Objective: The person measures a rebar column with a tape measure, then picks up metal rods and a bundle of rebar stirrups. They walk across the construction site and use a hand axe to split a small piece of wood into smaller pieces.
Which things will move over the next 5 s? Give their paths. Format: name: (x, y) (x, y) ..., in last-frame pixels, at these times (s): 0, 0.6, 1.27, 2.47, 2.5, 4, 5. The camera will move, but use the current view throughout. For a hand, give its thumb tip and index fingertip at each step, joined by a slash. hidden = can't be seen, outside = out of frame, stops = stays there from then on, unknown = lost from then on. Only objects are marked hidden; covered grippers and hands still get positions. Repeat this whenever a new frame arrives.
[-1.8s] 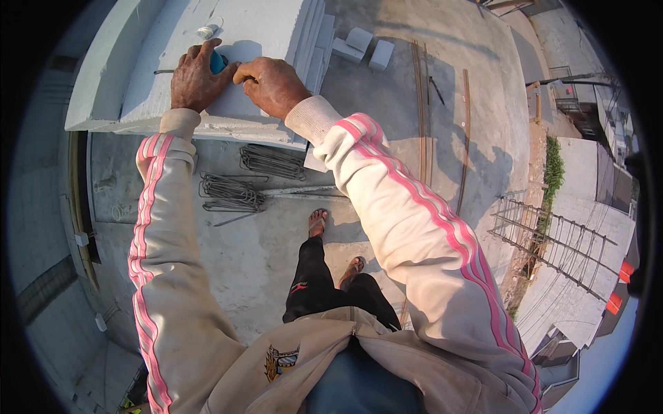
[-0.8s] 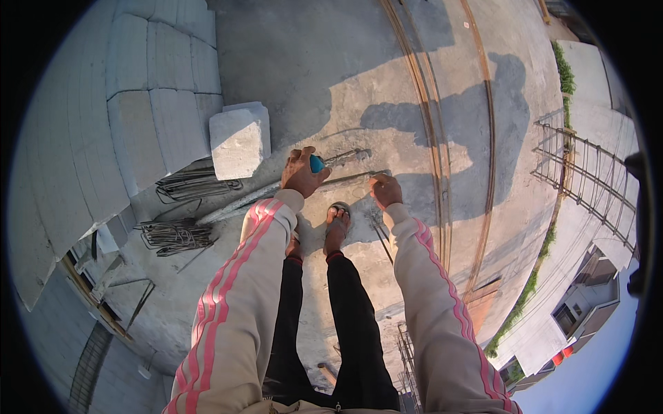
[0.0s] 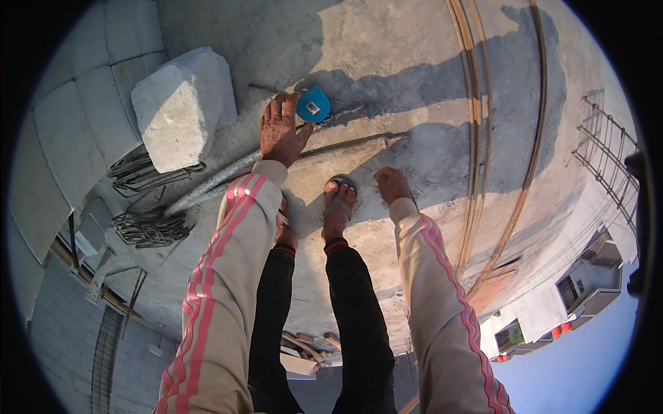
slim metal rebar-bending rod: (249, 161) (266, 149) (231, 224) (268, 261) (267, 260) (264, 274) (278, 319)
thick rebar-bending rod with flat hooked head: (306, 154) (303, 156) (285, 215) (299, 252) (296, 251) (283, 257) (306, 292)
left hand: (310, 126)/(299, 98) (278, 154)/(275, 138) (248, 234)/(231, 224) (285, 289)/(294, 282) (283, 287)/(292, 282) (274, 292)/(275, 289) (303, 322)/(297, 299)
right hand: (379, 176)/(375, 176) (334, 150)/(336, 157) (355, 210)/(357, 194) (305, 232)/(296, 215) (319, 220)/(302, 205) (338, 101)/(343, 100) (302, 326)/(303, 304)

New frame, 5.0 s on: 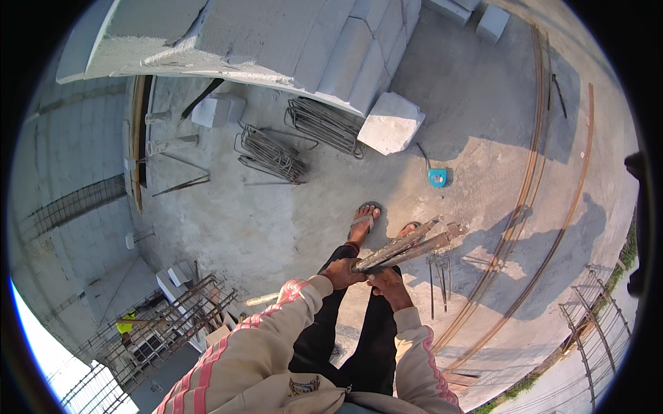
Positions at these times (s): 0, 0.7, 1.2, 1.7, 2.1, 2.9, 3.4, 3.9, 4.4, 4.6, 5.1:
slim metal rebar-bending rod: (347, 269) (286, 293) (256, 308) (270, 307) (258, 305) (252, 293) (255, 293) (263, 259) (271, 242) (269, 238) (246, 232)
thick rebar-bending rod with flat hooked head: (373, 266) (302, 292) (265, 303) (275, 301) (262, 297) (255, 282) (259, 282) (264, 249) (270, 234) (268, 231) (248, 211)
left hand: (365, 280)/(364, 267) (322, 296)/(323, 282) (281, 305)/(283, 297) (288, 314)/(292, 304) (277, 312)/(282, 302) (269, 301)/(273, 290) (266, 300)/(270, 293) (278, 263)/(278, 263) (283, 241)/(283, 245) (281, 238)/(278, 245) (267, 180)/(282, 177)
right hand: (370, 277)/(372, 269) (366, 320)/(368, 318) (353, 308)/(355, 308) (349, 305)/(354, 304) (326, 276)/(332, 274) (273, 154)/(293, 140) (274, 131)/(297, 119) (273, 139)/(292, 134) (277, 136)/(299, 129) (275, 137)/(296, 132) (276, 137)/(295, 134)

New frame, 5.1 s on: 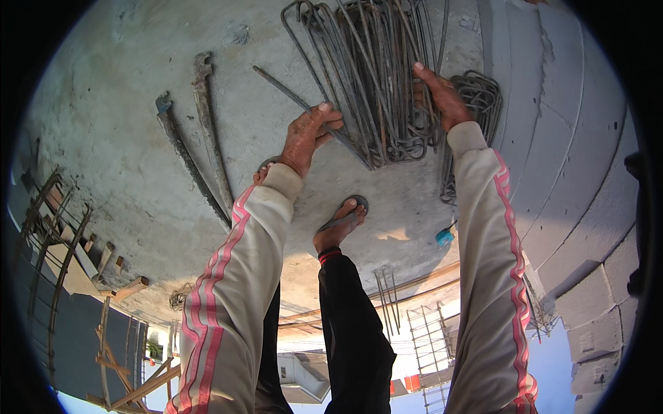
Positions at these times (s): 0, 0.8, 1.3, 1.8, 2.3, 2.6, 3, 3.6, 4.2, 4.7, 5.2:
bundle of rebar stirrups: (373, 81) (345, 136) (317, 298) (364, 356) (419, 353) (437, 339) (437, 327) (468, 336) (486, 354) (497, 358) (549, 336)
left hand: (316, 103)/(327, 106) (332, 155)/(327, 149) (294, 325)/(300, 301) (343, 378)/(338, 352) (412, 370)/(408, 354) (430, 342)/(427, 335) (436, 330)/(428, 321) (466, 346)/(460, 338) (483, 363)/(481, 355) (492, 361)/(489, 353) (545, 340)/(542, 334)
right hand: (416, 67)/(415, 76) (357, 157)/(353, 153) (330, 340)/(325, 298) (378, 395)/(360, 352) (410, 369)/(398, 344) (426, 351)/(420, 340) (433, 341)/(424, 335) (459, 352)/(452, 340) (475, 362)/(471, 352) (489, 366)/(485, 358) (538, 341)/(534, 331)

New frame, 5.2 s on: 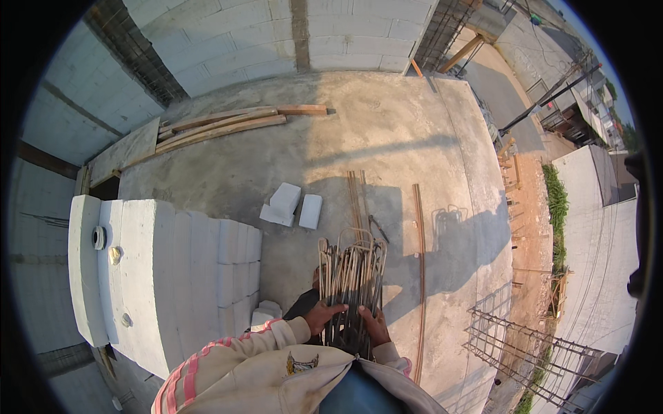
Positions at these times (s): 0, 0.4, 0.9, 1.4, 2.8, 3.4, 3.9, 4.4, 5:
bundle of rebar stirrups: (350, 293) (341, 225) (352, 163) (328, 115) (326, 80) (327, 90) stops
left hand: (346, 306)/(349, 303) (340, 235)/(343, 231) (353, 164)/(355, 166) (327, 106)/(330, 109) (326, 74)/(328, 76) (333, 80)/(333, 95) (343, 85)/(342, 93) (340, 146)/(344, 154) (342, 119)/(345, 127)
right hand: (362, 308)/(358, 306) (356, 234)/(356, 242) (368, 158)/(366, 167) (338, 106)/(341, 114) (329, 69)/(331, 73) (337, 74)/(335, 71) (373, 86)/(373, 88) (367, 79)/(365, 80) (301, 89)/(303, 92)

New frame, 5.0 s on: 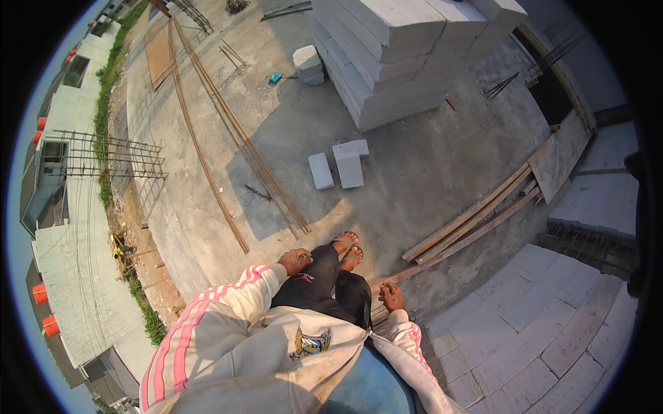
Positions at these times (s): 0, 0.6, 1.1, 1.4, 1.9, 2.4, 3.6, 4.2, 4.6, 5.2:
left hand: (310, 261)/(307, 256) (283, 244)/(283, 246) (249, 177)/(250, 180) (215, 136)/(217, 139) (235, 153)/(236, 158) (231, 71)/(230, 76) (196, 98)/(198, 102) (191, 92)/(195, 97) (196, 85)/(199, 89) (228, 3)/(227, 5)
right hand: (382, 286)/(381, 286) (405, 247)/(404, 250) (357, 183)/(358, 185) (343, 139)/(346, 146) (334, 113)/(337, 114) (315, 60)/(317, 63) (274, 40)/(276, 44) (274, 36)/(276, 39) (278, 23)/(281, 25) outside

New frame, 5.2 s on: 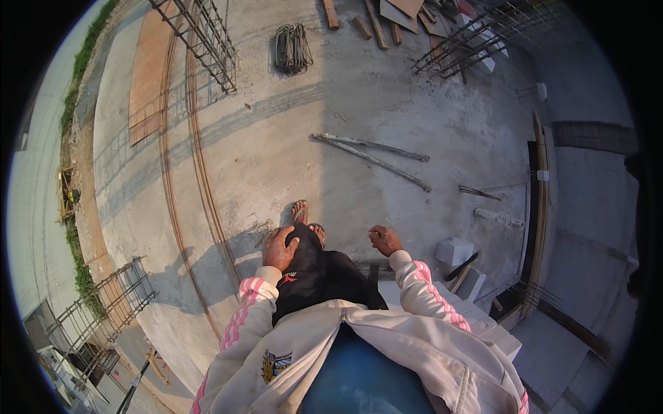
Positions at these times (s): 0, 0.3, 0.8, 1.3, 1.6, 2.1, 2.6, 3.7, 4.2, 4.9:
slim metal rebar-bending rod: (377, 146) (377, 146) (375, 146) (375, 153) (382, 160) (392, 173) (374, 159) (340, 119) (353, 108) (353, 108)
thick rebar-bending rod with flat hooked head: (373, 160) (373, 160) (371, 161) (368, 170) (374, 180) (387, 232) (427, 219) (383, 162) (349, 144) (388, 97)
left hand: (297, 239)/(291, 228) (315, 193)/(316, 177) (330, 150)/(334, 136) (320, 154)/(322, 146) (333, 176)/(329, 169) (366, 195)/(356, 197) (342, 187)/(334, 180) (296, 142)/(291, 136) (317, 65)/(324, 74) outside
right hand: (369, 235)/(369, 234) (361, 226)/(367, 221) (365, 223)/(369, 215) (371, 214)/(374, 210) (387, 185)/(386, 195) (401, 199)/(401, 204) (430, 199)/(431, 202) (407, 194)/(411, 188) (394, 182)/(399, 173) (442, 168)/(444, 151)

